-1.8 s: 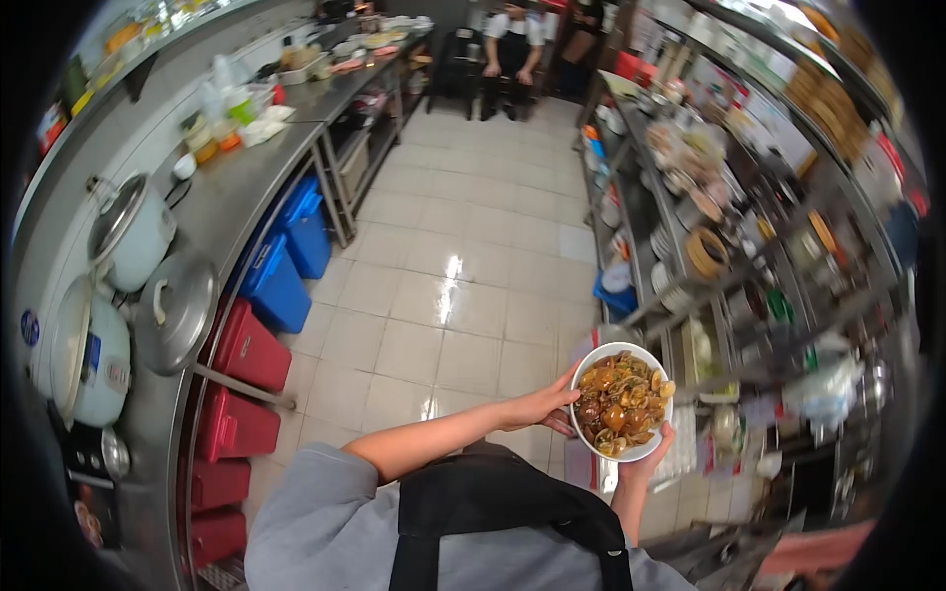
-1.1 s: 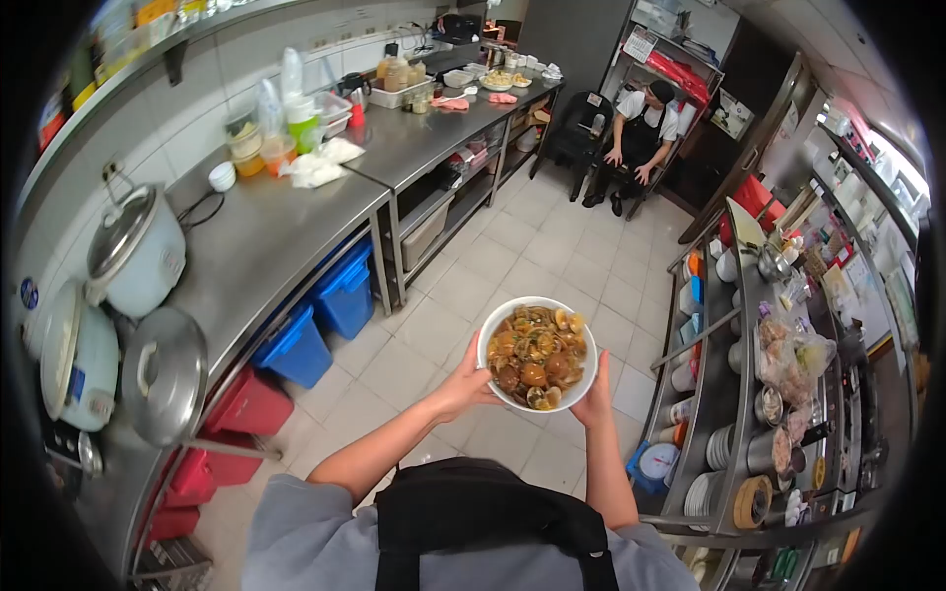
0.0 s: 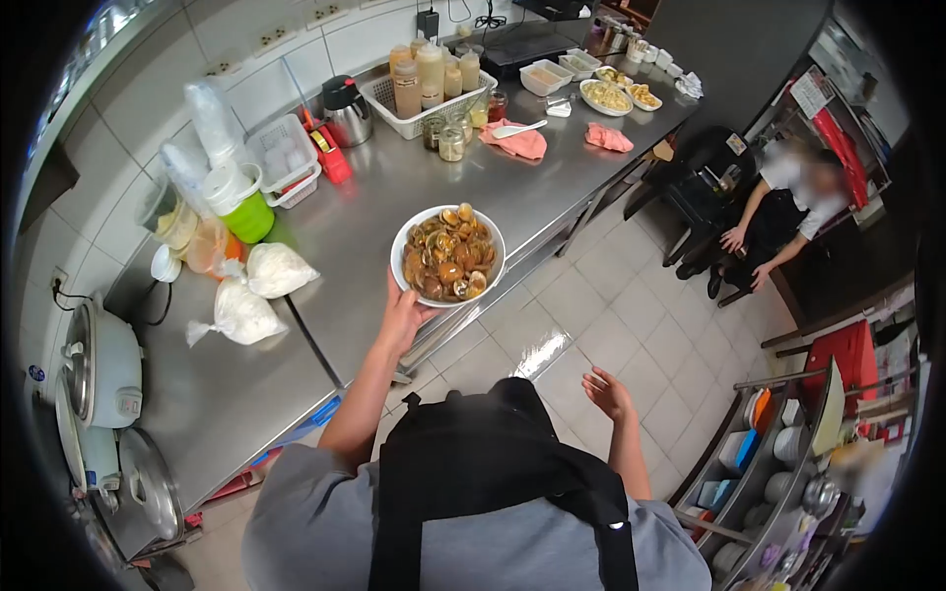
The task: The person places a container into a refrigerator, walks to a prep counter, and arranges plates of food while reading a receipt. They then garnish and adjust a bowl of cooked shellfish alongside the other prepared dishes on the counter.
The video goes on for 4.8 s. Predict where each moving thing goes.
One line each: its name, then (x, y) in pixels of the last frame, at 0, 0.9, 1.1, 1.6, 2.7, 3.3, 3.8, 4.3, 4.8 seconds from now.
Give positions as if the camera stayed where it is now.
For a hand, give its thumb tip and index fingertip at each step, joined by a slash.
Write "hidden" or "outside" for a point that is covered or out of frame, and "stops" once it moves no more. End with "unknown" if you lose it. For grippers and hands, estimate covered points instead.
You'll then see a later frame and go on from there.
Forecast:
white bowl of cooked clams: (448, 256) (475, 196) (481, 198) (523, 178) (499, 176) stops
crumpled pink cloth: (608, 139) (568, 152) (553, 176) hidden (561, 167) stops
white tub of chopped scallions: (582, 61) (582, 61) (582, 61) (582, 61) (582, 61) (580, 61) (581, 66) (579, 54) (568, 127)
left hand: (417, 289)/(403, 259) (481, 218)/(459, 212) (490, 222)/(470, 216) (534, 197)/(511, 189) (518, 194)/(496, 206) (517, 199)/(504, 212) (527, 194)/(512, 207) (550, 165)/(548, 168) (595, 131)/(545, 115)
right hand: (604, 369)/(593, 366) (577, 154)/(574, 142) (557, 158)/(547, 154) (525, 170)/(515, 177) (596, 57)/(595, 58) (594, 62)/(596, 62) (593, 62)/(594, 62) (598, 46)/(591, 44) (580, 102)/(563, 99)

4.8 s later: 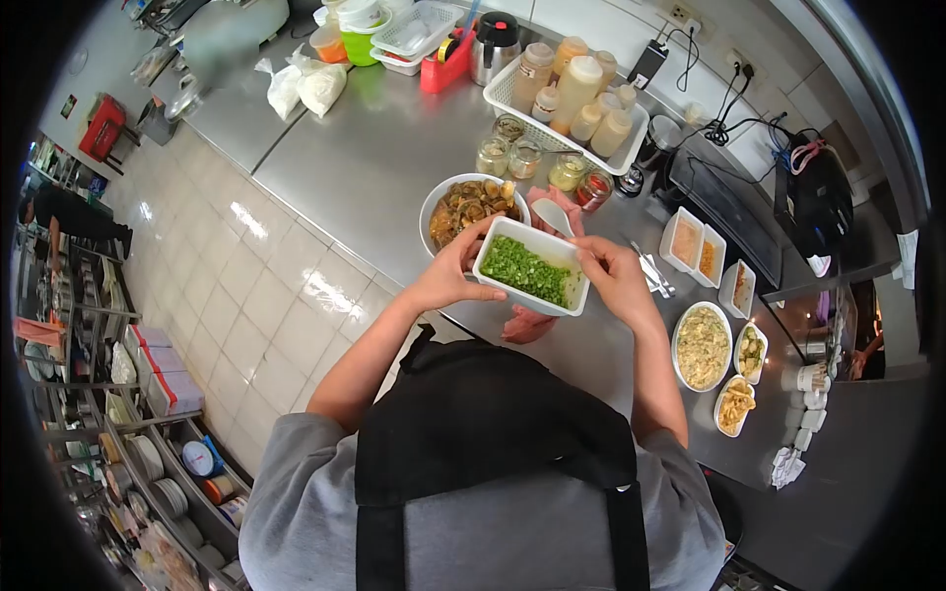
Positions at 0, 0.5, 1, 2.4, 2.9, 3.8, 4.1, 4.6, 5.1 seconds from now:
white tub of chopped scallions: (531, 267) (525, 227) (522, 208) (559, 207) (578, 223) (669, 207) (662, 208) (656, 202) (656, 202)
left hand: (506, 300)/(501, 215) (473, 276)/(452, 201) (389, 279)/(374, 245) (394, 274)/(384, 244) (402, 272)/(396, 243) (414, 264)/(408, 235) (406, 267)/(400, 240) (386, 278)/(378, 250) (391, 292)/(385, 265)
right hand: (579, 269)/(576, 244) (523, 276)/(576, 200) (526, 238)/(564, 186) (557, 237)/(608, 194) (579, 257)/(611, 221) (648, 215)/(692, 230) (641, 215)/(692, 231) (574, 125)/(591, 124) (573, 130)/(587, 118)

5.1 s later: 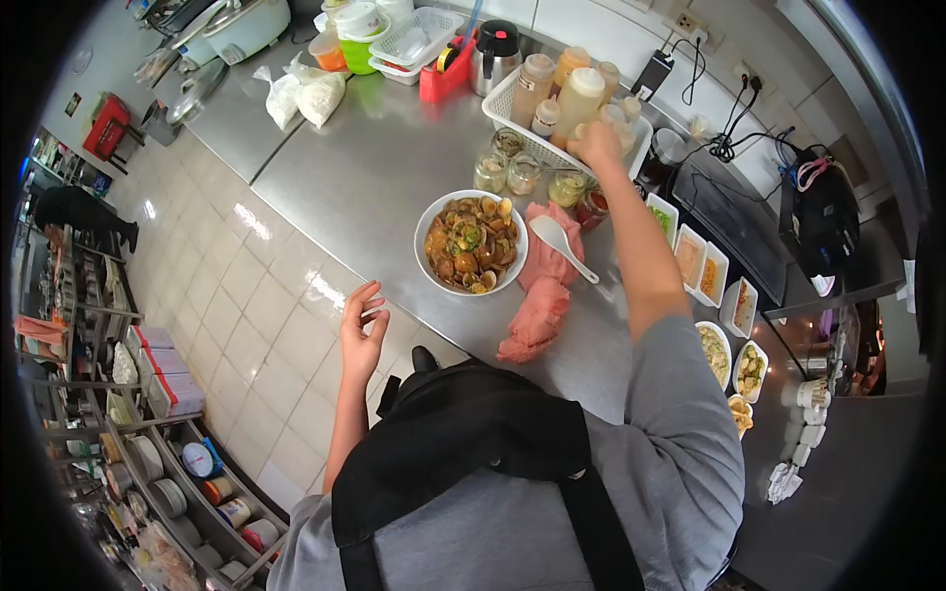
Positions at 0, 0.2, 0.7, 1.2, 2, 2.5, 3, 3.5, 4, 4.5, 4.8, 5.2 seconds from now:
small seasoning bottle: (582, 137) (621, 127) (554, 202) (542, 228) (579, 142) (586, 135) stops
small metal tongs: (653, 300) (653, 300) (653, 300) (653, 300) (653, 300) (641, 285) (561, 225) (516, 216) (526, 235) (515, 258) (507, 210) (490, 203)
left hand: (384, 314)/(377, 287) (383, 312)/(377, 287) (391, 301)/(388, 274) (379, 307)/(375, 280) (383, 306)/(380, 282) (388, 291)/(388, 267) (385, 296)/(384, 272) (372, 306)/(371, 283) (381, 301)/(380, 276) (381, 304)/(381, 279) (383, 300)/(381, 275) (375, 304)/(374, 280)
right hand: (573, 145)/(588, 133) (607, 134)/(628, 112) (568, 227)/(566, 186) (549, 243)/(535, 220) (580, 144)/(600, 126) (652, 304)/(657, 285) (584, 243)/(587, 236) (537, 223)/(539, 218) (544, 256)/(549, 239) (537, 273)/(542, 259) (523, 217)/(530, 206) (513, 211)/(519, 211)

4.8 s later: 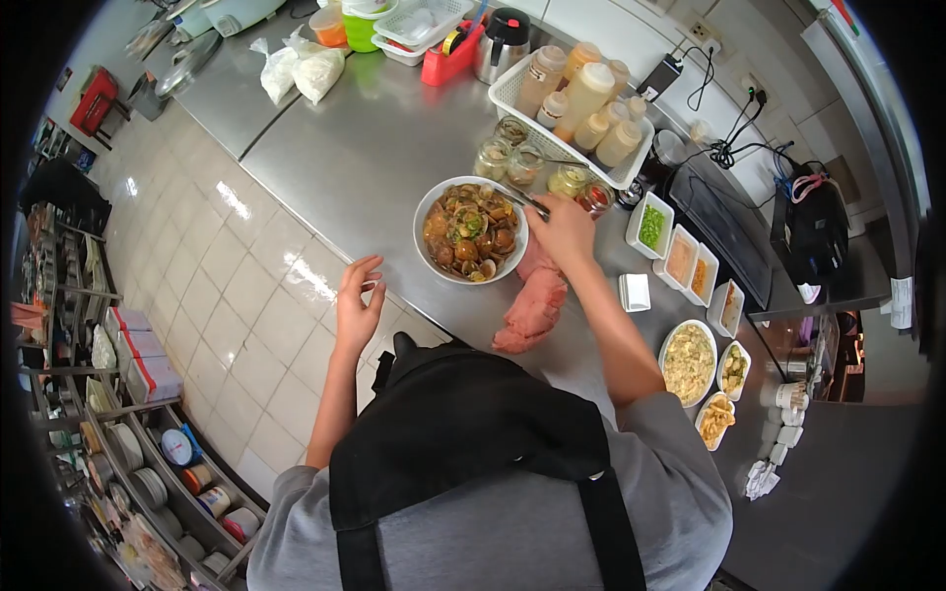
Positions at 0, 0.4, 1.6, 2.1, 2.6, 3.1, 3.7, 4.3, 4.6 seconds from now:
small metal tongs: (525, 199) (505, 192) (534, 241) (498, 253) (473, 258) (503, 252) (512, 267) (633, 279) (638, 277)
left hand: (381, 285)/(381, 260) (373, 290)/(373, 265) (386, 284)/(388, 260) (380, 291)/(381, 266) (386, 290)/(387, 265) (382, 295)/(381, 271) (385, 293)/(385, 268) (425, 248)/(426, 240) (430, 254)/(422, 246)
right hand: (532, 207)/(538, 197) (520, 201)/(524, 201) (545, 253)/(549, 238) (510, 268)/(516, 255) (491, 279)/(496, 262) (520, 273)/(523, 256) (529, 282)/(530, 265) (635, 289)/(651, 279) (633, 290)/(651, 280)

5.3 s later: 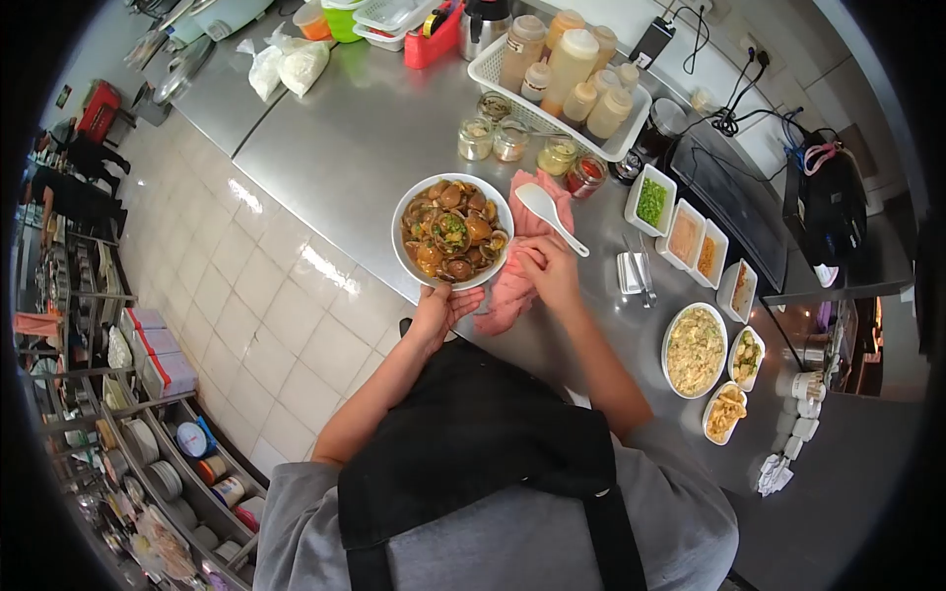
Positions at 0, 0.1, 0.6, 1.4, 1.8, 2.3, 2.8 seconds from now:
white bowl of cooked clams: (452, 232) (452, 232) (455, 237) (558, 416) (636, 469) (699, 475) (686, 468)
crumpled pink cloth: (508, 293) (504, 294) (518, 311) (529, 316) stops
left hand: (448, 281)/(458, 274) (448, 281)/(456, 272) (443, 284)/(426, 261) (506, 432)/(498, 391) (584, 484)/(595, 446) (660, 479)/(664, 451) (640, 477)/(642, 449)
right hand: (525, 256)/(527, 247) (514, 259)/(514, 250) (558, 282)/(560, 268) (619, 416)/(582, 391) (665, 475)/(646, 451) (716, 486)/(705, 468) (728, 435)/(723, 425)

